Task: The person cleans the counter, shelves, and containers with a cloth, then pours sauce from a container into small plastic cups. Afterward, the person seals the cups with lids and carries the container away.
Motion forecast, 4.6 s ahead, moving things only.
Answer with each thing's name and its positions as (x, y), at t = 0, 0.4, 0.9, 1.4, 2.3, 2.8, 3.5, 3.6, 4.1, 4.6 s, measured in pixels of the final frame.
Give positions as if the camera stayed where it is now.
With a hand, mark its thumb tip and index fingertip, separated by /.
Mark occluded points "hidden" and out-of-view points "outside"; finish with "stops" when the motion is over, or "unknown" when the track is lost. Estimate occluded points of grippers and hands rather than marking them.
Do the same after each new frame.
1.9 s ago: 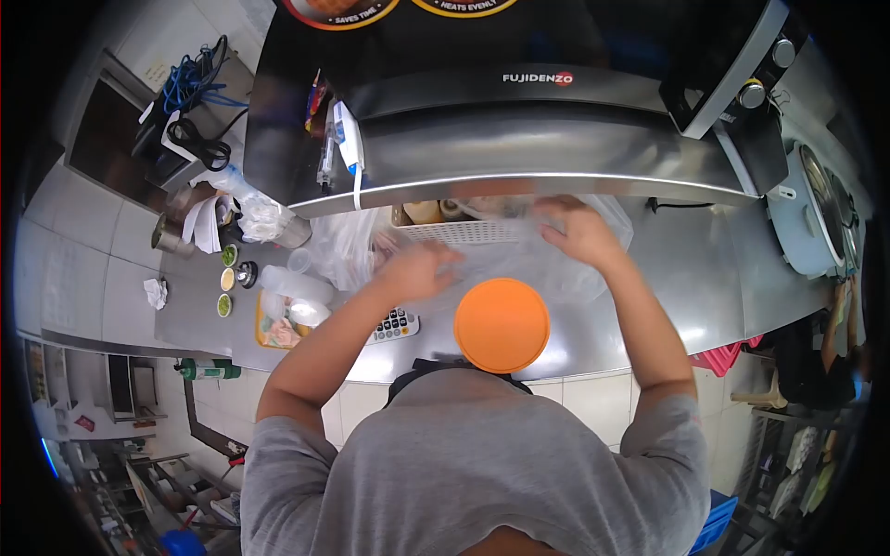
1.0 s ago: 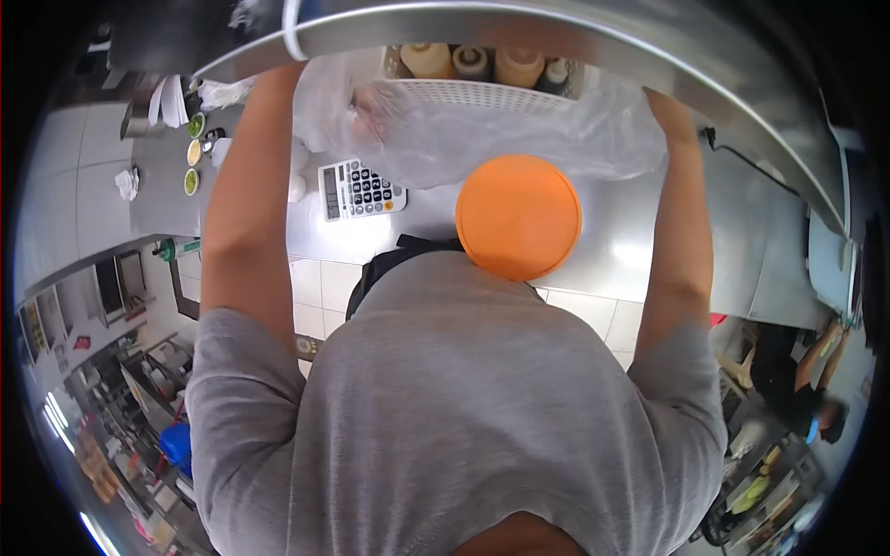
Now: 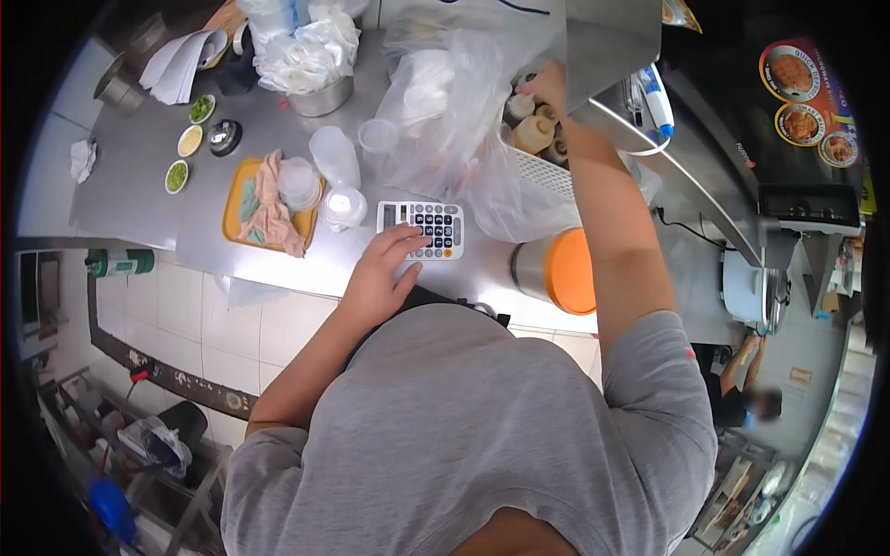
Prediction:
translucent sauce container: (531, 268) (531, 268) (531, 268) (531, 268) (531, 268) (531, 268) (520, 267) (520, 272) (524, 313) (525, 300)
round orange lid: (572, 270) (572, 270) (572, 270) (572, 270) (572, 270) (572, 270) (574, 262) (570, 269) (561, 317) (584, 334)
dark sauce squeeze bottle: hidden (540, 90) (653, 330) (701, 327) (631, 292) stops
squeeze bottle nozzle cap: hidden (563, 116) (674, 337) (729, 336) (666, 295) (697, 277) (652, 298) stops
left hand: (415, 265)/(427, 240) (433, 239)/(447, 207) (616, 351)/(645, 306) (685, 341)/(700, 307) (627, 302)/(630, 271) (617, 309)/(625, 276) (581, 307)/(562, 257) (584, 312)/(565, 261) (570, 360)/(587, 298) (565, 363)/(589, 298)
right hand: (520, 93)/(539, 80) (547, 130)/(573, 103) (661, 348)/(684, 307) (724, 340)/(729, 319) (665, 306)/(661, 302) (682, 282)/(696, 270) (582, 268)/(611, 232) (573, 277)/(607, 237) (584, 288)/(580, 277) (606, 296)/(599, 289)

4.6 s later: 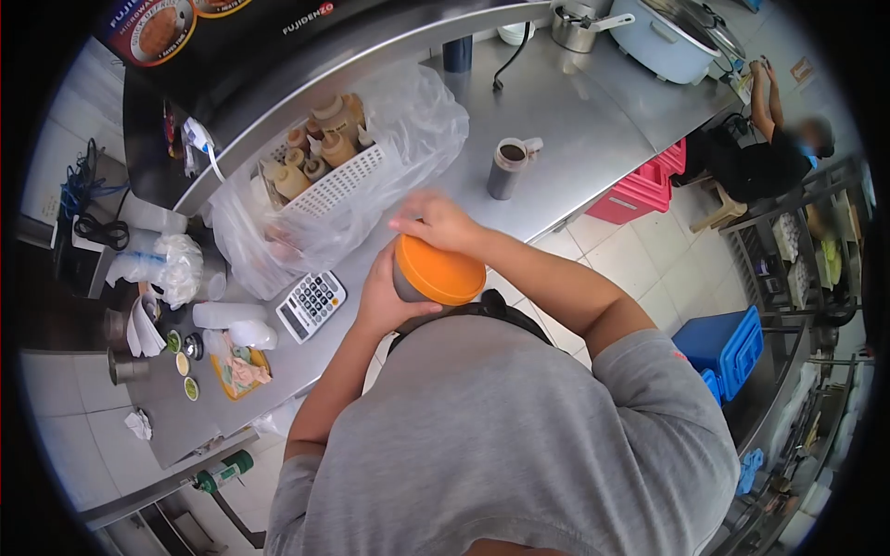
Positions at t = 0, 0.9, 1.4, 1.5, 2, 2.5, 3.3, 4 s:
translucent sauce container: (412, 281) (412, 276) (419, 224) (443, 189) (573, 100) (546, 78) (535, 81) (526, 94)
round orange lid: (441, 268) (469, 282) (596, 133) (583, 130) stops
left hand: (439, 310)/(404, 240) (425, 320)/(391, 249) (439, 272)/(363, 199) (459, 242)/(383, 166) (555, 142)/(538, 75) (489, 95)/(492, 79) unknown
right hand: (396, 228)/(401, 225) (444, 220)/(464, 222) (577, 138)/(592, 139) (572, 138)/(583, 134) (602, 90)/(558, 92) (587, 87)/(564, 66) (573, 98)/(554, 65) (556, 81)/(524, 82)

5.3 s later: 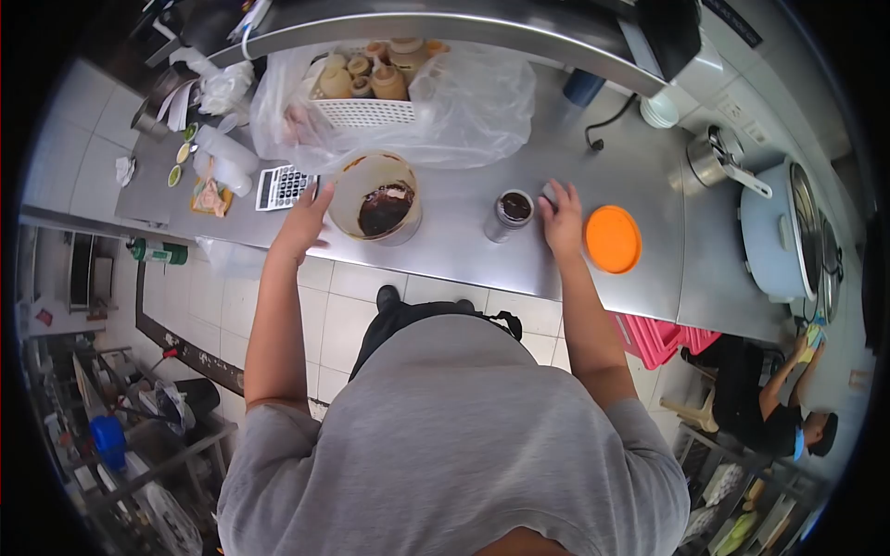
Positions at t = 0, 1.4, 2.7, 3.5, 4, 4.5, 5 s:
dark sauce squeeze bottle: (508, 215) (505, 220) (563, 296) (503, 284) (242, 179) (231, 96) hidden
squeeze bottle nozzle cap: (552, 195) (509, 201) (618, 224) (534, 274) (267, 160) (249, 123) hidden
left hand: (329, 184)/(320, 185) (515, 244)/(510, 199) (544, 293)/(612, 282) (516, 331)/(539, 235) (272, 211)/(285, 148) (205, 144)/(190, 106) (198, 147)/(199, 125)
right hand: (539, 203)/(554, 182) (507, 222)/(519, 199) (644, 278)/(547, 178) (506, 346)/(482, 233) (239, 204)/(237, 150) (250, 128)/(232, 98) (318, 44)/(342, 28)

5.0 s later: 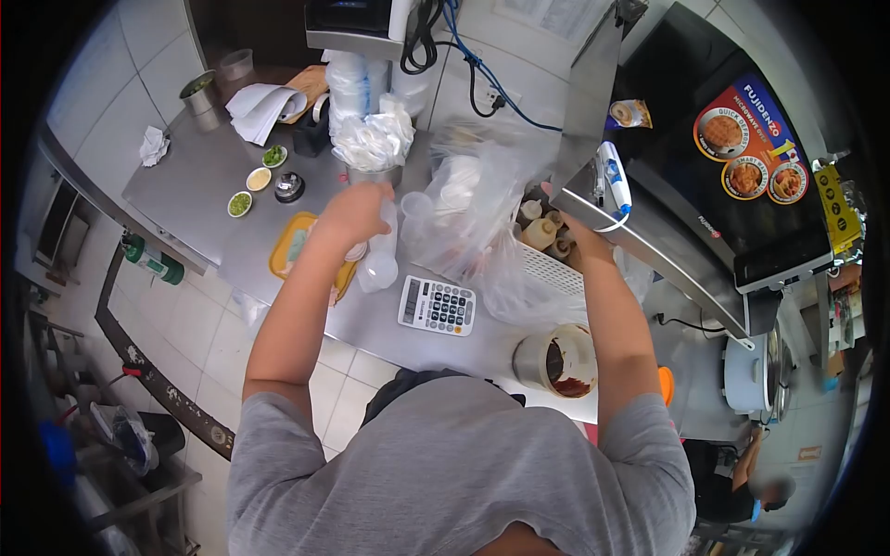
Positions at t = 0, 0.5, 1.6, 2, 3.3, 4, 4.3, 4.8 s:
translucent sauce container: (556, 361) (556, 361) (556, 361) (556, 361) (556, 361) (637, 382) (722, 388) (766, 388)
small clear hinged cup: hidden (404, 210) (639, 406) (645, 394) (657, 430) (600, 430) (707, 435) (743, 438)
left hand: (381, 230)/(386, 197) (415, 233)/(405, 200) (619, 397)/(609, 379) (624, 389)/(611, 372) (617, 435)/(619, 411) (561, 409)/(556, 404) (667, 411)/(659, 414) (715, 401)/(704, 408)
right hand: (548, 187)/(567, 180) (512, 228)/(521, 210) (622, 400)/(621, 399) (625, 390)/(624, 388) (631, 381)/(632, 375) (657, 409)/(655, 403) (708, 434)/(719, 428) (742, 425)/(752, 425)

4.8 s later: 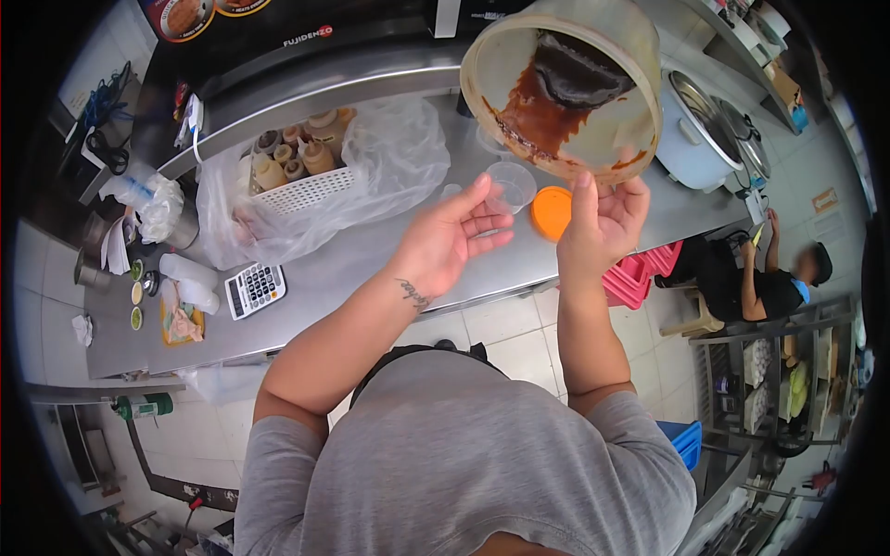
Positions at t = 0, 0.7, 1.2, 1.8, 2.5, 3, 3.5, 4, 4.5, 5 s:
translucent sauce container: (562, 86) (545, 73) (541, 66) (544, 93) (566, 144) (566, 171) (614, 145) (635, 112) (628, 103) (617, 101)
small clear hinged cup: (508, 188) (495, 166) (494, 159) (495, 197) (446, 265) (408, 272) (378, 277) stops
small clear hinged cup: (443, 237) (443, 237) (443, 237) (443, 237) (443, 237) (443, 237) (527, 212) (552, 178) (545, 172) (537, 172)
left hand: (480, 174)/(503, 196) (465, 152)/(488, 173) (463, 144)/(482, 167) (466, 178)/(485, 200) (430, 265)/(436, 270) (415, 262)/(397, 243) (529, 234)/(514, 187) (553, 204)/(525, 109) (550, 197)/(513, 99) (543, 200)/(504, 97)
right hand: (587, 174)/(616, 163) (563, 152)/(594, 146) (559, 145)/(595, 134) (567, 168)/(581, 161) (596, 211)/(592, 207) (585, 224)/(584, 224) (615, 216)/(634, 213) (627, 176)/(659, 178) (604, 171)/(649, 172) (592, 172)/(641, 171)

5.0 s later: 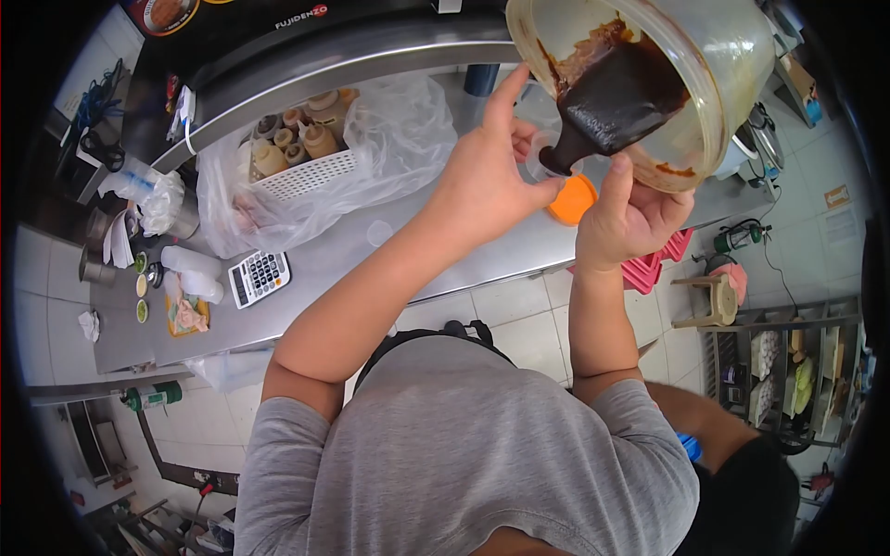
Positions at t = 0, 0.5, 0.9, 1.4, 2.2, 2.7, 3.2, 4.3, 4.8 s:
translucent sauce container: (640, 83) (629, 84) (601, 126) (586, 163) (565, 217) (680, 170) (570, 212) (715, 94) (710, 87)
small clear hinged cup: (552, 157) (549, 171) (550, 211) (451, 247) (455, 234) (455, 234) hidden hidden hidden
small clear hinged cup: (496, 213) (496, 213) (496, 213) (496, 213) (496, 213) (496, 213) (496, 190) (636, 148) (637, 141)
left hand: (558, 187)/(515, 75) (555, 197)/(515, 89) (552, 238)/(525, 154) (457, 263)/(441, 217) (507, 219)/(491, 190) (471, 188)/(465, 161) (500, 198)/(501, 168) (643, 166)/(628, 132) (644, 161)/(627, 126)
right hand: (611, 159)/(664, 160) (623, 161)/(645, 158) (611, 187)/(611, 189) (603, 205)/(599, 209) (600, 248)/(593, 250) (798, 290)/(757, 199) (610, 211)/(607, 215) (722, 138)/(738, 146) (720, 119)/(745, 133)

